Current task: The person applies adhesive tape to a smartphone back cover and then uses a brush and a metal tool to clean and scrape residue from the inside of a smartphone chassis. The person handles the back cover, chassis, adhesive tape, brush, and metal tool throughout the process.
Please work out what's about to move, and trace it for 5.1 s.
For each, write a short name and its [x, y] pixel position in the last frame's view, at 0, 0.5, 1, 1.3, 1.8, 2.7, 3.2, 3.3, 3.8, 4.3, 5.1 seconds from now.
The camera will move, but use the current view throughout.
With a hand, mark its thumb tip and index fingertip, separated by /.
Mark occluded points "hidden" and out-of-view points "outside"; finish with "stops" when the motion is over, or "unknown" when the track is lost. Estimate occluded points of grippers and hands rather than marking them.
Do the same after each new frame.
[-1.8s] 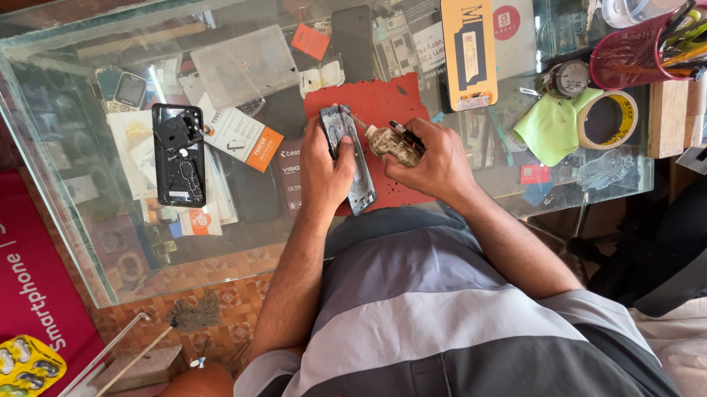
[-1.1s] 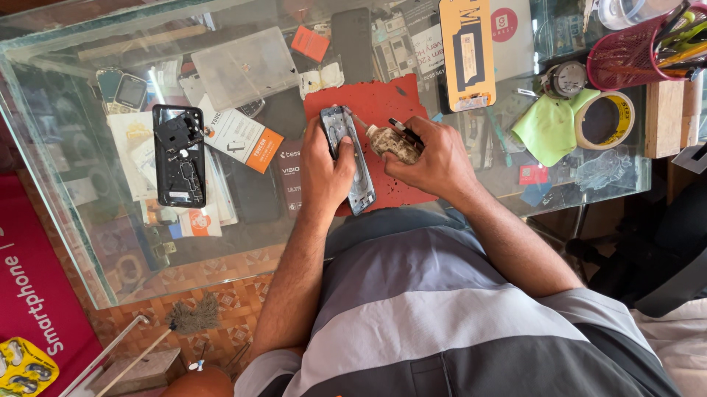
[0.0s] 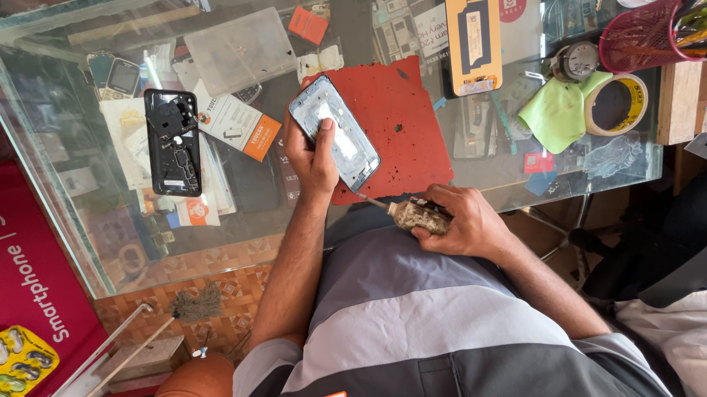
grey smartphone chassis: [335, 132] [334, 134] [334, 131] [336, 133] [347, 153] [354, 160] [344, 153] [342, 153] [342, 150] [352, 155] [350, 154]
grimy squeeze bottle with nozzle: [420, 216] [424, 212] [433, 200] [438, 188] [435, 179] [435, 174] [442, 195] [445, 201] [520, 145] [575, 23] [567, 25]
thin dark metal scraping tool: [431, 205] [437, 202] [446, 191] [451, 181] [452, 170] [454, 164] [457, 184] [458, 189] [527, 114] [596, 39] [419, 151]
left hand: [326, 120]/[311, 86] [326, 121]/[311, 88] [326, 119]/[310, 87] [326, 120]/[315, 89] [341, 132]/[339, 111] [352, 138]/[346, 103] [339, 132]/[331, 98] [337, 131]/[329, 97] [339, 129]/[331, 99] stops
right hand: [420, 236]/[425, 204] [424, 230]/[430, 200] [432, 215]/[434, 181] [435, 203]/[441, 174] [432, 193]/[439, 164] [434, 189]/[446, 163] [439, 212]/[449, 181] [442, 218]/[449, 184] [505, 161]/[519, 134] [546, 41]/[589, 15] [395, 140]/[392, 129]

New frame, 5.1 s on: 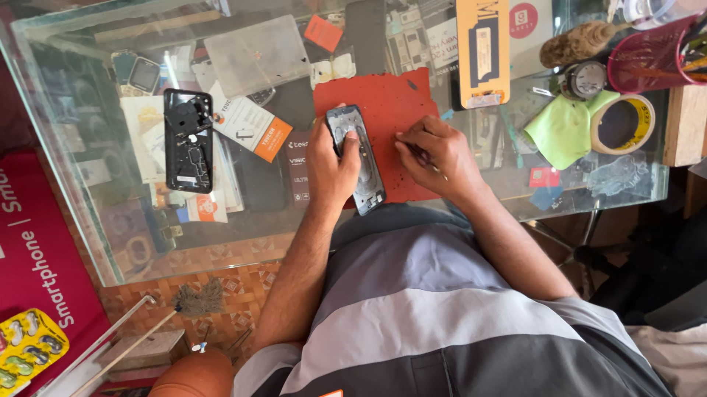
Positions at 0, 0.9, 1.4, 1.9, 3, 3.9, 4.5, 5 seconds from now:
thin dark metal scraping tool: [424, 159] [391, 131] [391, 132] [391, 134] [393, 136] [404, 162] stops
right hand: [401, 147]/[399, 137] [364, 118]/[366, 108] [365, 118]/[367, 110] [368, 121]/[373, 116] [367, 120]/[380, 122] [377, 146]/[389, 147] stops

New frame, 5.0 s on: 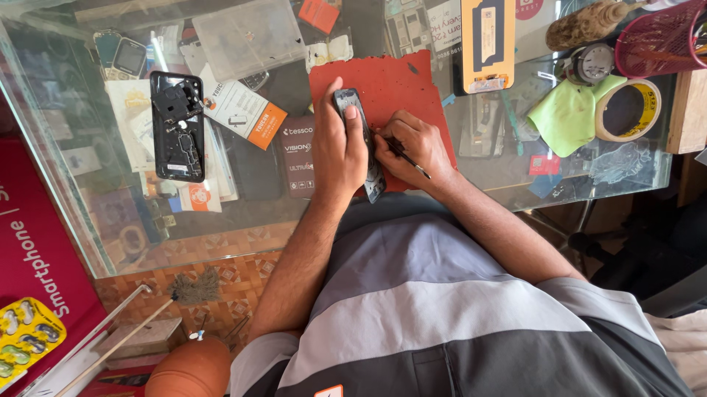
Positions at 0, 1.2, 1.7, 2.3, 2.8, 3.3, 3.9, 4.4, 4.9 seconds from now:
thin dark metal scraping tool: [403, 154] [402, 156] [400, 153] [393, 137] [414, 157] [419, 183] [419, 184] [418, 180] [415, 175]
left hand: [351, 107]/[338, 81] [341, 107]/[348, 85] [342, 106]/[347, 84] [342, 106]/[347, 83] [360, 112]/[345, 90] [340, 115]/[326, 93] stops
right hand: [378, 139]/[387, 138] [376, 139]/[386, 138] [374, 138]/[383, 135] [369, 121]/[375, 116] [385, 139]/[393, 137] [391, 166]/[392, 159] [391, 167]/[392, 161] [387, 162]/[391, 159] [385, 159]/[390, 153]

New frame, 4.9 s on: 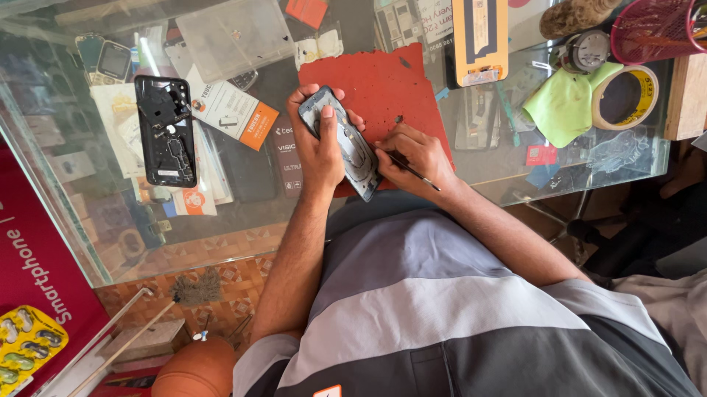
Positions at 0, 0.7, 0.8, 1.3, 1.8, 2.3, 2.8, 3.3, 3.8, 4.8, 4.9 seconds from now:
grey smartphone chassis: [341, 143] [335, 126] [335, 127] [333, 126] [329, 126] [328, 125] [330, 125] [335, 131] stops
thin dark metal scraping tool: [409, 169] [426, 181] [425, 180] [416, 169] [409, 163] [397, 152] [393, 139] [392, 140] [393, 139] [370, 114] [365, 107]
left hand: [329, 107]/[317, 89] [328, 102]/[308, 72] [328, 102]/[307, 71] [326, 103]/[306, 73] [324, 103]/[303, 72] [322, 103]/[303, 72] [327, 102]/[308, 71] [323, 110]/[308, 73] [324, 110]/[303, 83] stops
right hand: [378, 154]/[382, 148] [396, 164]/[398, 160] [396, 163]/[398, 159] [386, 155]/[389, 148] [380, 148]/[381, 139] [369, 138]/[370, 130] [363, 125]/[363, 115] [363, 126]/[364, 116] [361, 125]/[364, 118] [340, 97]/[342, 90] [335, 92]/[336, 83]

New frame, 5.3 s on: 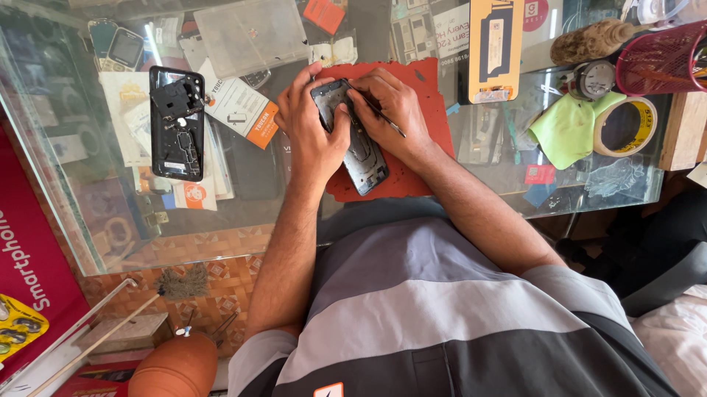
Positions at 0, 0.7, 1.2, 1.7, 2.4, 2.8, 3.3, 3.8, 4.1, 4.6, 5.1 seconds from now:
grey smartphone chassis: [350, 137] [351, 136] [350, 136] [350, 136] [351, 136] [350, 136] [351, 136] [340, 149] [336, 161] [338, 161] [331, 152]
thin dark metal scraping tool: [380, 114] [381, 114] [382, 114] [382, 115] [385, 119] [396, 136] [443, 204] [429, 175] [414, 165] [415, 170] [409, 168]
left hand: [342, 110]/[331, 82] [342, 110]/[332, 83] [343, 109]/[332, 82] [343, 110]/[332, 83] [343, 110]/[333, 82] [342, 110]/[333, 82] [342, 107]/[332, 80] [345, 138]/[309, 106] [344, 148]/[302, 125] [345, 150]/[307, 126] [336, 140]/[295, 114]
right hand: [351, 96]/[355, 87] [356, 96]/[359, 88] [357, 95]/[361, 89] [357, 97]/[361, 91] [359, 100]/[368, 100] [369, 119]/[380, 121] [410, 185]/[414, 184] [404, 155]/[405, 148] [390, 146]/[391, 136] [389, 150]/[396, 148] [388, 147]/[394, 146]

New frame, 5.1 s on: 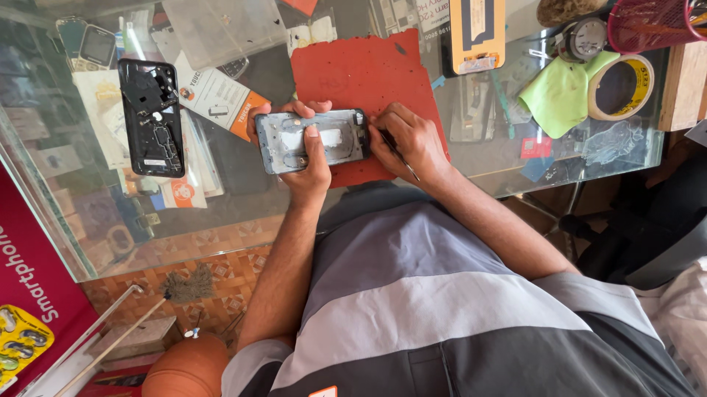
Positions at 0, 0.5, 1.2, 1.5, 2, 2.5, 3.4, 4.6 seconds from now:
grey smartphone chassis: [312, 140] [311, 138] [313, 135] [314, 136] [308, 128] [303, 124] [303, 92] [303, 92]
left hand: [316, 126]/[270, 103] [312, 123]/[270, 101] [315, 120]/[272, 100] [313, 124]/[272, 102] [310, 116]/[265, 89] [307, 110]/[264, 79] [309, 78]/[291, 23] [309, 79]/[294, 24]

